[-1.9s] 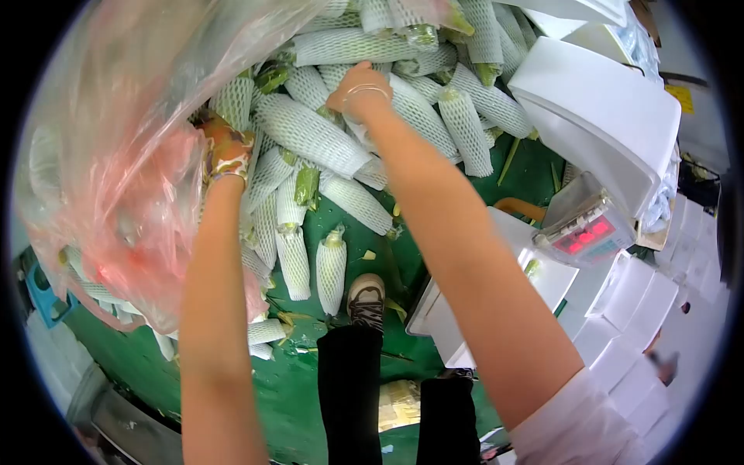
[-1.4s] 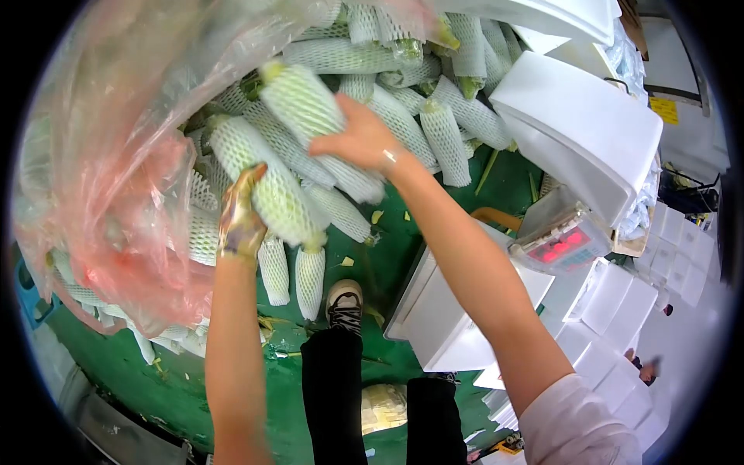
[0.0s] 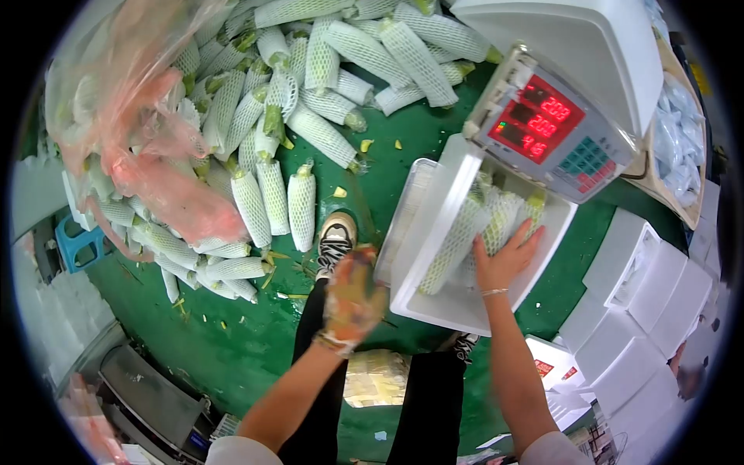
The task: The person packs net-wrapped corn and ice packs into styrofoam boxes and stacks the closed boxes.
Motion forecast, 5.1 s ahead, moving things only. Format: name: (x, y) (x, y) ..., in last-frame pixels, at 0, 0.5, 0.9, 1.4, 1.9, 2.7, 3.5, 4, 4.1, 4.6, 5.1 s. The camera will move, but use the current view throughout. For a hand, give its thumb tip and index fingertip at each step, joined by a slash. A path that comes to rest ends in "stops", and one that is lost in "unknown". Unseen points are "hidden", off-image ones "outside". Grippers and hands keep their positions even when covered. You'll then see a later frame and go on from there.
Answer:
white styrofoam box: (479, 244) (479, 244) (479, 244) (479, 244) (479, 244) (475, 256) (470, 236) (478, 237) (478, 237) (497, 243) (490, 250)
white and blue ice pack: hidden hidden hidden hidden hidden hidden hidden hidden (650, 147) (665, 150) (491, 308)
net-wrapped corn: (523, 227) (519, 241) stops
net-wrapped corn: (250, 207) (250, 206) (250, 212) (527, 371) (331, 203) (312, 181) stops
net-wrapped corn: (302, 209) (302, 209) (302, 209) (302, 209) (301, 194) (523, 337) (450, 283) (488, 292) stops
left hand: (386, 290)/(371, 256) (275, 248)/(260, 244) (260, 251)/(266, 252) (427, 427)/(434, 400) (314, 216)/(290, 206) (454, 300)/(439, 298) (438, 260)/(417, 241) (460, 307)/(435, 279) (467, 300)/(443, 274) (474, 315)/(457, 295) (401, 343)/(400, 334)
right hand: (483, 240)/(531, 222) (462, 275)/(465, 265) (463, 278)/(473, 268) (476, 410)/(511, 384) (325, 243)/(352, 223) (532, 385)/(545, 347) (462, 286)/(462, 270) (660, 138)/(663, 139) (639, 121)/(641, 128) (663, 129)/(661, 132) (486, 307)/(485, 275)

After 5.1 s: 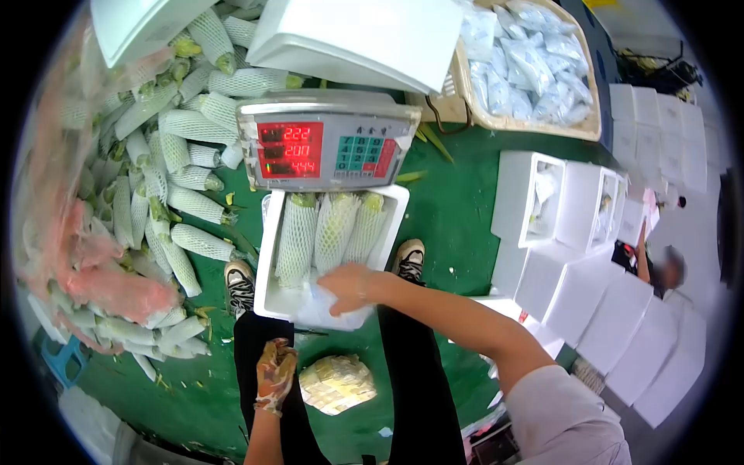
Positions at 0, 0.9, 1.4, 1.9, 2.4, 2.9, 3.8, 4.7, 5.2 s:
white styrofoam box: (329, 253) (329, 253) (326, 254) (322, 262) (322, 262) (322, 262) (425, 289) (575, 199) (575, 205)
white and blue ice pack: (329, 305) (313, 287) (328, 306) (365, 373) (338, 373) (320, 308) (582, 234) stops
left hand: (282, 349)/(283, 342) (268, 325)/(270, 318) (281, 308)/(271, 300) (281, 349)/(272, 338) (295, 358)/(303, 351) (272, 342)/(275, 333) (355, 325)/(353, 326) (553, 218)/(547, 212) (551, 234)/(546, 231)
right hand: (332, 304)/(324, 277) (333, 307)/(337, 281) (354, 323)/(350, 300) (384, 382)/(380, 362) (361, 387)/(358, 365) (332, 318)/(334, 290) (466, 309)/(462, 311) (569, 262)/(560, 266) (560, 248)/(576, 231)

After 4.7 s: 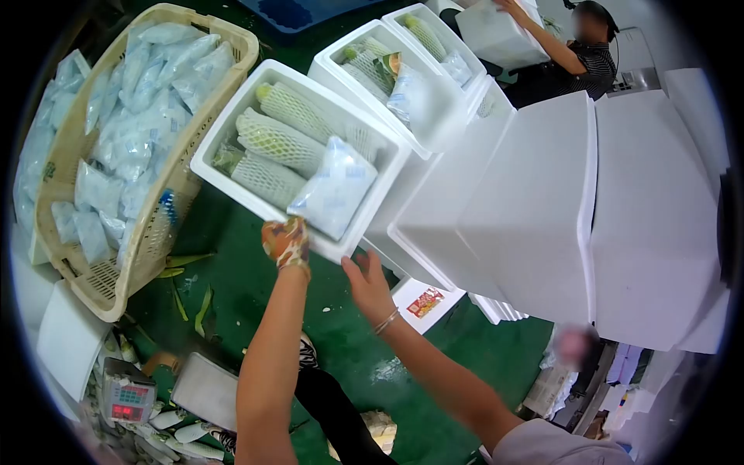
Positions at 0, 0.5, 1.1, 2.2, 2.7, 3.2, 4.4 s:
white styrofoam box: (300, 157) (307, 164) (287, 190) stops
white styrofoam box: hidden hidden (70, 327) (231, 398) (210, 416) stops
net-wrapped corn: (169, 420) (169, 420) (169, 420) (169, 420) (169, 420) (169, 420) (188, 435)
net-wrapped corn: hidden hidden hidden (143, 424) (144, 424) (179, 460) (209, 439)
left hand: (296, 217)/(281, 222) (315, 236)/(317, 229) (277, 452)/(279, 451) (147, 436)/(146, 434) (140, 438)/(145, 432) outside/(174, 459) (205, 448)/(200, 443)
right hand: (345, 265)/(366, 256) (323, 255)/(315, 215) unknown

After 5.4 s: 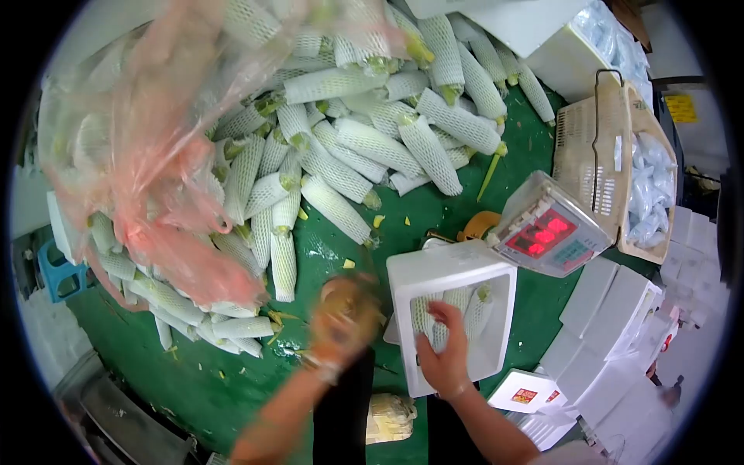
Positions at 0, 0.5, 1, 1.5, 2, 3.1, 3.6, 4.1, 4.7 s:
pink translucent plastic sheet: (157, 163) (100, 151) (79, 114) (59, 112) (64, 135) stops
net-wrapped corn: hidden hidden (103, 174) (103, 174) (113, 139) (150, 220) (182, 363) (205, 312) (85, 137)
net-wrapped corn: hidden hidden hidden hidden hidden (89, 146) (100, 144) (172, 158) (104, 100)
left hand: (369, 301)/(363, 280) (52, 226)/(40, 207) (136, 372)/(131, 348) (34, 163)/(32, 148) (131, 209)/(131, 203) (170, 324)/(196, 297) (161, 359)/(183, 350) (200, 324)/(208, 312) (89, 136)/(96, 126)
right hand: (424, 336)/(436, 305) (218, 203)/(226, 187) (130, 206)/(123, 182) unknown

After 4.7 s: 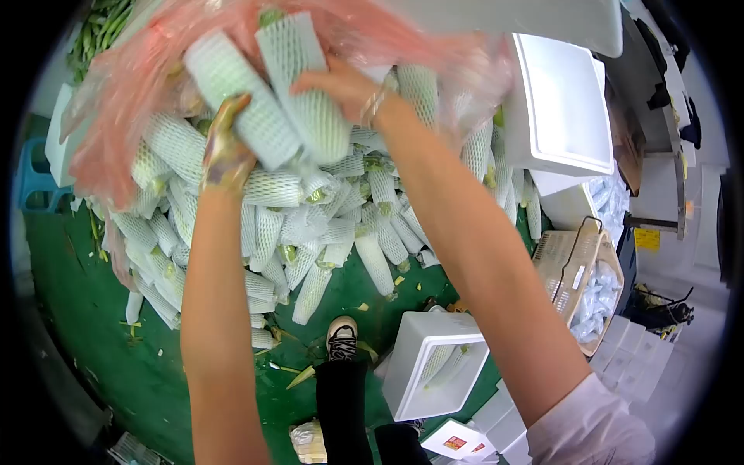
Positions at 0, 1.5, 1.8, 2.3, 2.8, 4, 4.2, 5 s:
net-wrapped corn: (242, 99) (448, 356) (448, 366) stops
net-wrapped corn: (303, 87) (480, 366) (485, 380) stops
net-wrapped corn: (459, 246) (459, 246) (459, 246) (459, 246) (459, 246) (461, 240) (452, 239) (461, 445)
net-wrapped corn: (425, 227) (425, 227) (425, 227) (425, 227) (425, 227) (425, 227) (426, 228) (366, 393)
left hand: (243, 101)/(249, 92) (446, 372)/(447, 360) (430, 418)/(426, 408) (407, 411)/(409, 405) (420, 415)/(422, 411) (429, 284)/(435, 268) (428, 236)/(438, 225) (384, 402)/(376, 391)
right hand: (292, 88)/(289, 72) (457, 366)/(475, 354) (440, 394)/(440, 392) (454, 382)/(450, 379) (423, 385)/(417, 375) (465, 262)/(485, 251) (454, 251)/(468, 245) (460, 460)/(466, 450)

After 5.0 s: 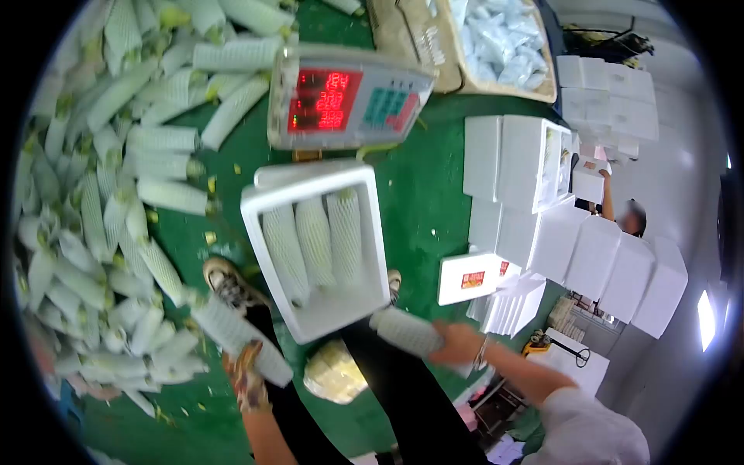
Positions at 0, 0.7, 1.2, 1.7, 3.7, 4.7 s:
white styrofoam box: (316, 250) (316, 250) (316, 250) (316, 250) (312, 247) (572, 164)
net-wrapped corn: (416, 336) (322, 301) (329, 286) (362, 270) hidden hidden
net-wrapped corn: (241, 339) (270, 332) (136, 207) hidden hidden hidden
left hand: (252, 344)/(240, 333) (272, 348)/(266, 332) (141, 235)/(133, 222) (190, 278)/(171, 260) (260, 302)/(260, 298) (572, 186)/(563, 180)
right hand: (430, 359)/(438, 331) (348, 307)/(332, 283) (349, 296)/(345, 284) (500, 170)/(504, 156) (386, 270)/(389, 249) (590, 277)/(589, 265)

